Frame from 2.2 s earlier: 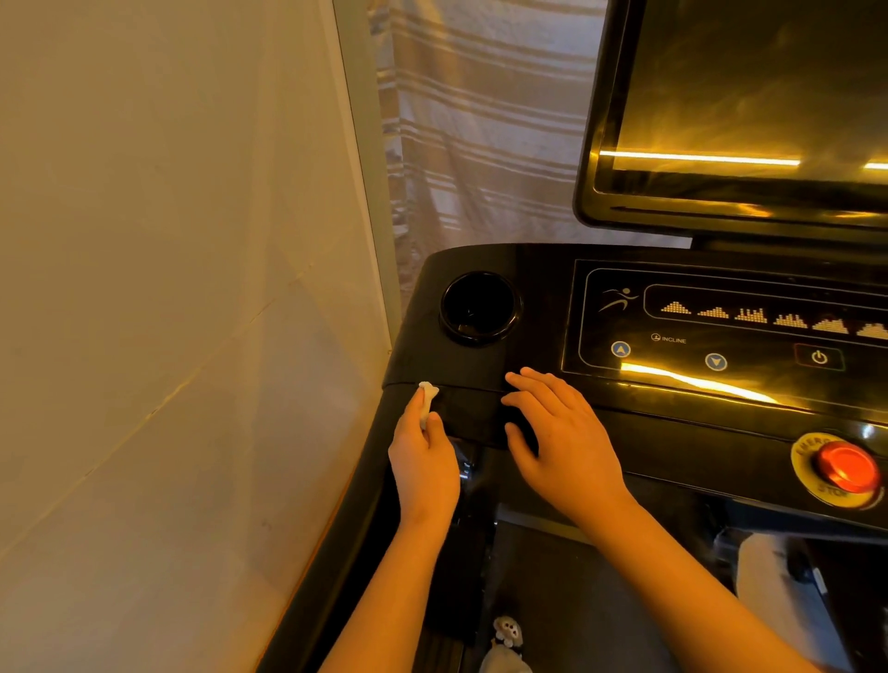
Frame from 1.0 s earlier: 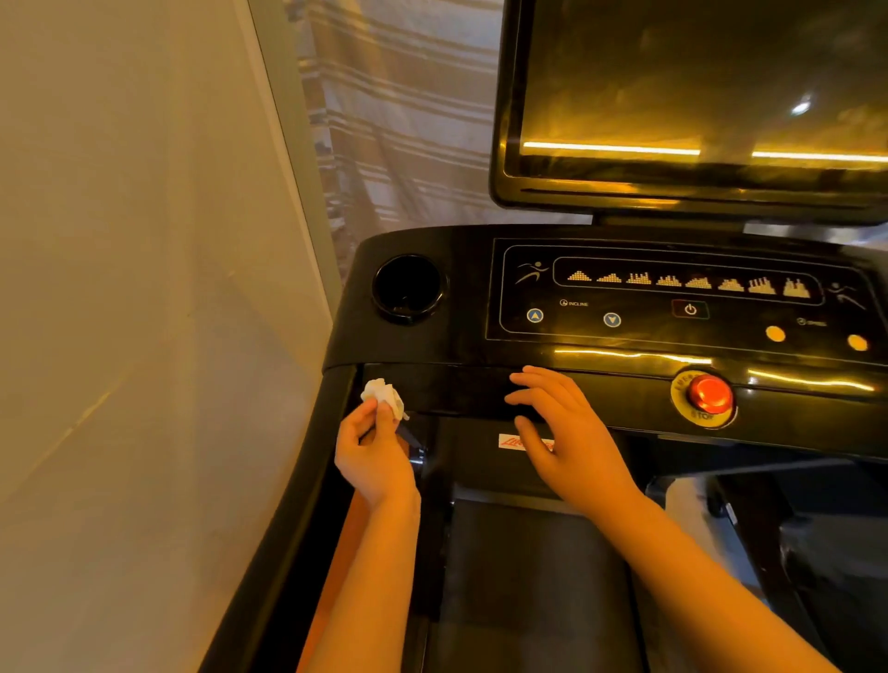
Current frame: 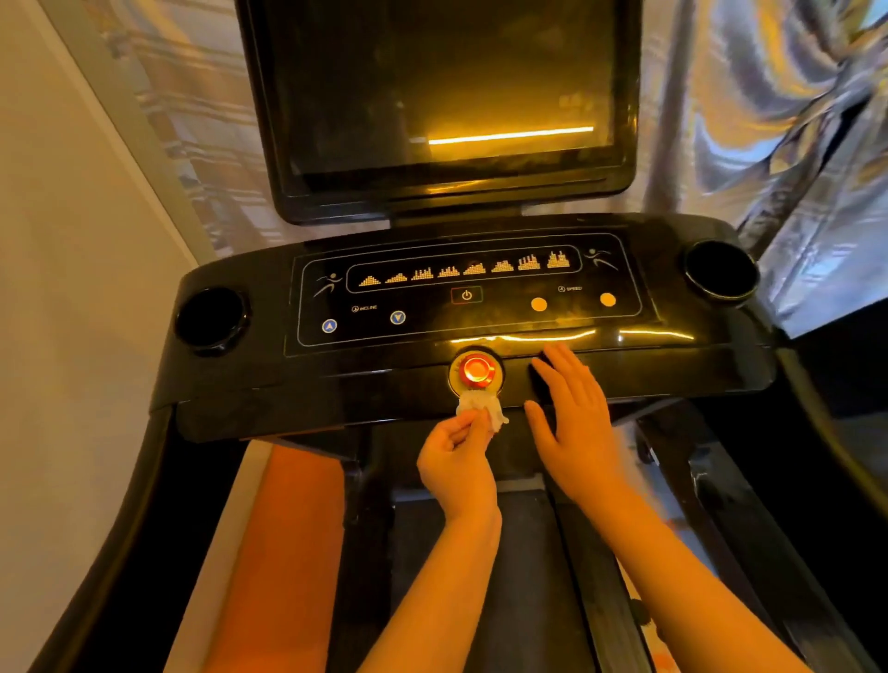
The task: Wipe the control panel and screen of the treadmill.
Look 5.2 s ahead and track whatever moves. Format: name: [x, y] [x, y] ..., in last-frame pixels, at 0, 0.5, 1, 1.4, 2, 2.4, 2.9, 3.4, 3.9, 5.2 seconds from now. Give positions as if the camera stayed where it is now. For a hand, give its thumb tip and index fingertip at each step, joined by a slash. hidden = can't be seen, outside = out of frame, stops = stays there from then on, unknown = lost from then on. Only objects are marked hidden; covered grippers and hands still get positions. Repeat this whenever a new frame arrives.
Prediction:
white cleaning wipe: [481, 408] [534, 407] [588, 409] [595, 406] [759, 398] [780, 377] [770, 359] [735, 397] [625, 403] [616, 361]
left hand: [483, 417]/[477, 411] [527, 419]/[530, 411] [495, 360]/[498, 356] [554, 373]/[556, 362] [630, 359]/[620, 333] [633, 357]/[623, 329] [633, 359]/[624, 330] [632, 359]/[622, 333] [573, 377]/[567, 356] [506, 367]/[506, 354]
right hand: [526, 399]/[535, 358] [544, 418]/[548, 415] [601, 404]/[593, 404] [608, 400]/[601, 400] [773, 399]/[773, 394] [785, 376]/[787, 373] [785, 354]/[779, 345] [739, 395]/[739, 388] [621, 419]/[627, 394] [610, 384]/[610, 362]

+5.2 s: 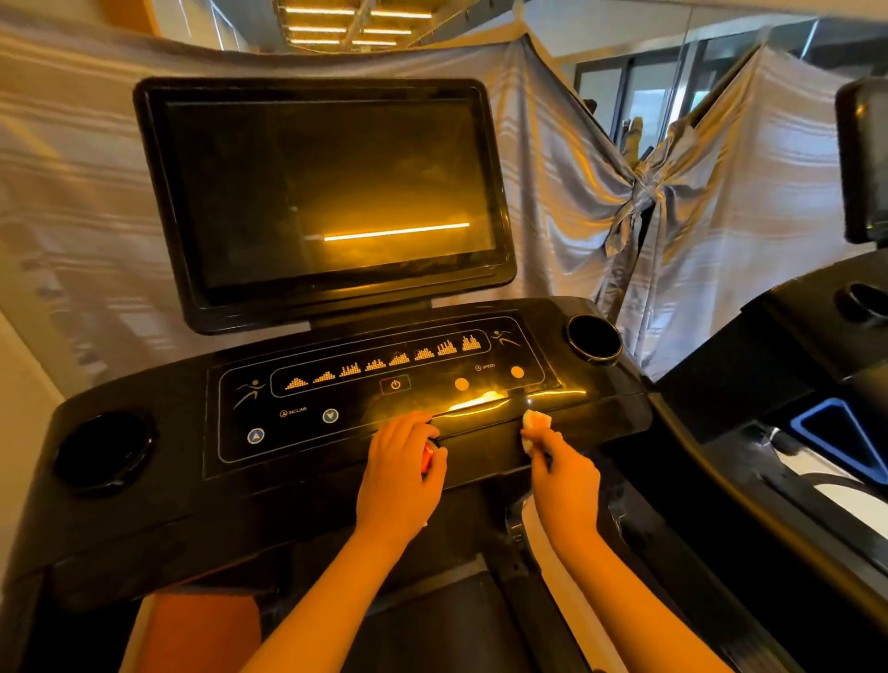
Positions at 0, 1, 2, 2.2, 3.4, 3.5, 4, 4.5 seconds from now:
white cleaning wipe: [534, 426] [239, 341] [195, 251] [192, 315] [169, 189] [187, 146] [203, 218] [218, 280]
left hand: [442, 449]/[440, 436] [233, 404]/[210, 364] [192, 339]/[169, 320] [196, 337]/[179, 320] [200, 298]/[206, 299] [200, 299]/[201, 297] [199, 296]/[204, 297] [192, 300]/[208, 309]
right hand: [534, 448]/[530, 428] [243, 359]/[238, 333] [229, 288]/[191, 261] [238, 349]/[194, 332] [180, 239]/[171, 200] [195, 191]/[187, 151] [216, 259]/[202, 221] [233, 320]/[218, 288]

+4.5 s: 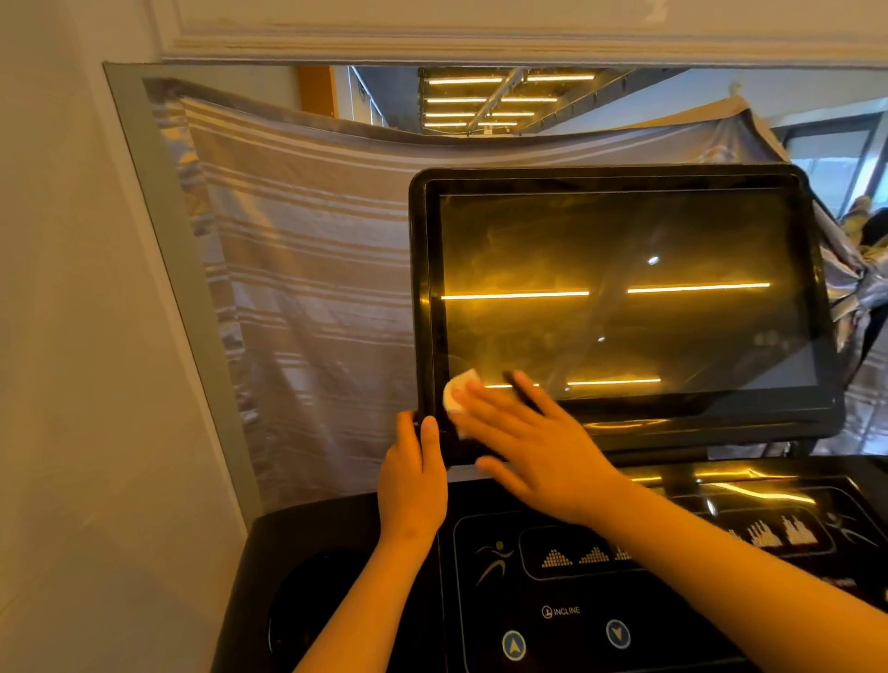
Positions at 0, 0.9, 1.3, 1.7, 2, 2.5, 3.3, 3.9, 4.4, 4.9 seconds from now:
white cleaning wipe: [461, 395] [608, 396] [645, 385] [535, 362] [663, 291] [604, 288] [568, 221] [528, 196] [536, 196] [601, 192]
left hand: [426, 415]/[429, 420] [441, 417]/[417, 402] [497, 408]/[479, 357] [518, 400]/[505, 352] [513, 402]/[495, 345] [513, 405]/[490, 347] [511, 407]/[491, 354] [512, 407]/[493, 352] [514, 407]/[494, 350] [521, 407]/[493, 351]
right hand: [476, 451]/[457, 403] [578, 456]/[581, 401] [635, 438]/[629, 387] [532, 420]/[521, 370] [641, 340]/[643, 291] [599, 338]/[599, 288] [544, 268]/[553, 215] [503, 239]/[517, 183] [505, 244]/[526, 184] [552, 232]/[585, 176]

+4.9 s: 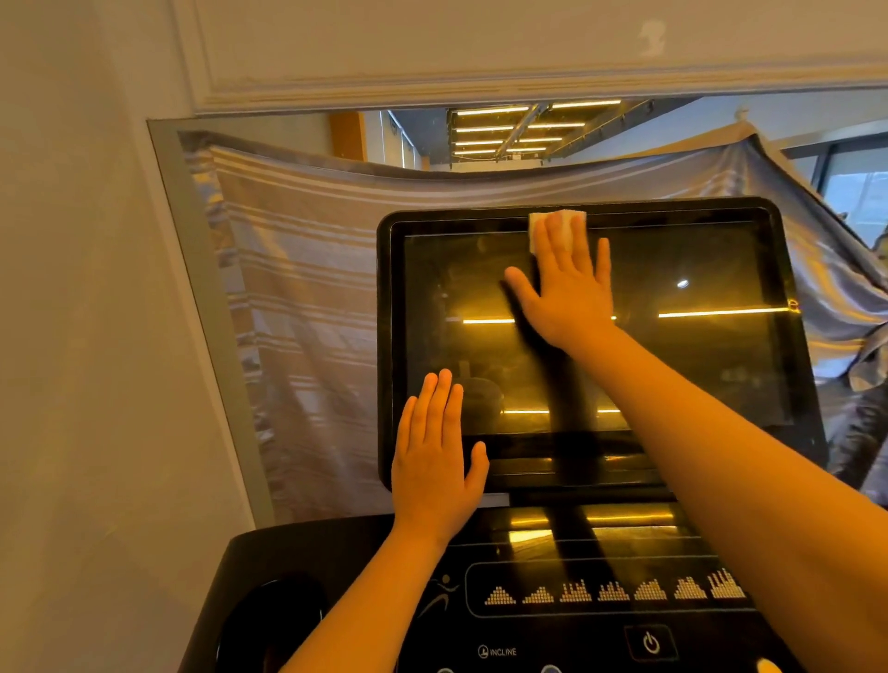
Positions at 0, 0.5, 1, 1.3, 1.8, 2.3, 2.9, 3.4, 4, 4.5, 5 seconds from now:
white cleaning wipe: [556, 230] [592, 218] [513, 250] [676, 212] [703, 211] [686, 231] [749, 282] [727, 330] [745, 386] [713, 425] [776, 387]
left hand: [478, 439]/[453, 383] [522, 395]/[495, 352] [505, 392]/[465, 352] [510, 393]/[478, 353] [546, 412]/[522, 364] [548, 417]/[525, 370] stops
right hand: [509, 268]/[542, 215] [558, 256]/[582, 204] [504, 299]/[505, 243] [633, 248]/[664, 199] [664, 250]/[692, 197] [657, 271]/[676, 220] [708, 321]/[738, 272] [705, 374]/[718, 321] [721, 433]/[733, 379] [701, 474]/[703, 415] [726, 421]/[766, 373]

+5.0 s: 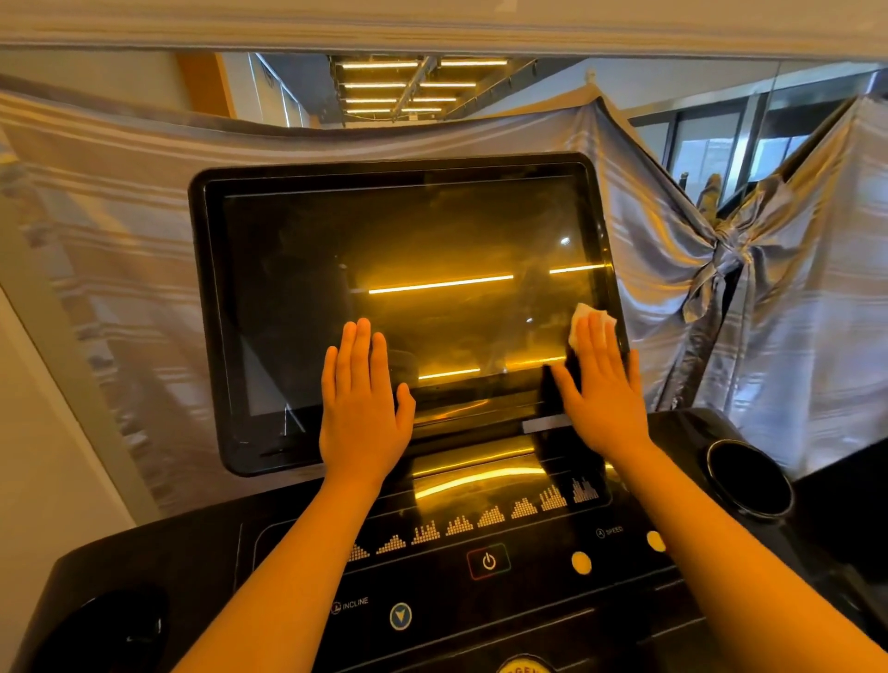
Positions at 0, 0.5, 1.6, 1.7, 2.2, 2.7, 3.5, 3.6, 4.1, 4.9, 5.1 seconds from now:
white cleaning wipe: [590, 325] [588, 301] [593, 312] [565, 313] [575, 351] [606, 358] [608, 307] [612, 321] [585, 174] [562, 158] [519, 163]
left hand: [401, 378]/[372, 336] [400, 380]/[371, 336] [401, 381]/[372, 337] [401, 381]/[372, 337] [402, 382]/[373, 338] [419, 386]/[407, 333] [490, 335]/[466, 296] [490, 334]/[464, 295] [486, 332]/[463, 292] [472, 338]/[457, 298] [374, 333]/[343, 295]
right hand: [553, 360]/[585, 313] [544, 332]/[578, 287] [544, 346]/[586, 299] [518, 358]/[555, 303] [526, 399]/[559, 343] [573, 401]/[600, 349] [586, 361]/[600, 306] [593, 376]/[602, 320] [554, 215]/[581, 165] [526, 198]/[555, 146] [472, 210]/[504, 154]

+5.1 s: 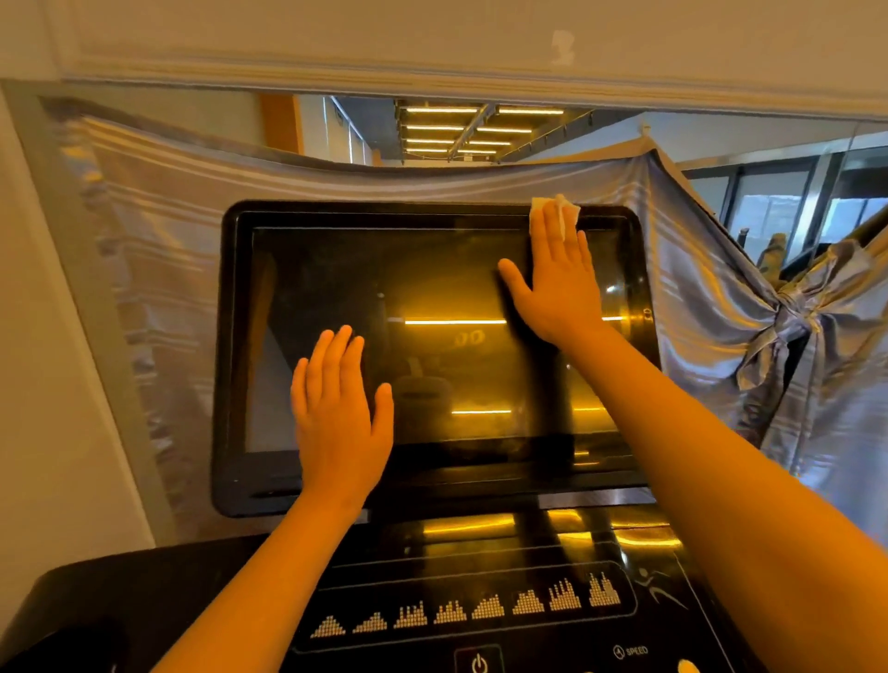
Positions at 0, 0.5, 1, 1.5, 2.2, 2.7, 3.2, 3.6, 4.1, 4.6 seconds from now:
white cleaning wipe: [555, 214] [401, 210] [276, 206] [233, 231] [215, 485] [232, 523] [260, 503] [358, 499] [572, 485] [617, 475]
left hand: [381, 380]/[355, 335] [257, 403]/[203, 370] [237, 439]/[213, 416] [242, 453]/[227, 428] [236, 557]/[223, 491] [247, 551]/[222, 500] [242, 552]/[205, 492] [247, 550]/[214, 481] [250, 543]/[218, 482] [255, 541]/[217, 481]
right hand: [501, 259]/[540, 203] [351, 266]/[387, 199] [232, 272]/[262, 202] [209, 305]/[219, 232] [197, 567]/[200, 494] [249, 551]/[245, 521] [282, 545]/[281, 505] [374, 530]/[371, 495] [581, 506]/[583, 470] [635, 484]/[630, 469]

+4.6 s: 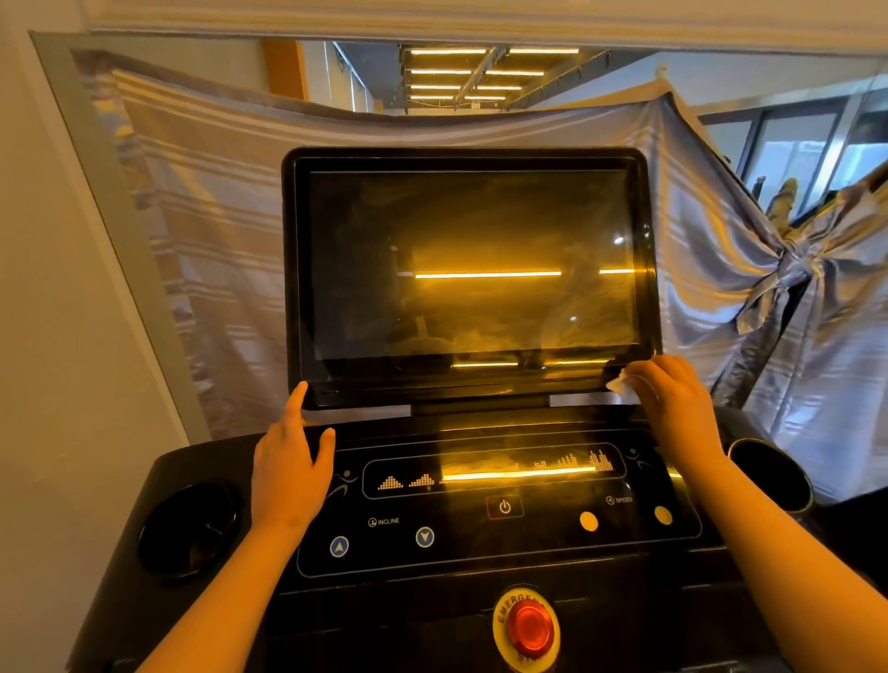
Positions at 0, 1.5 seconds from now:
white cleaning wipe: [619, 382] [661, 371]
right hand: [633, 388]/[630, 377] [671, 374]/[653, 390]

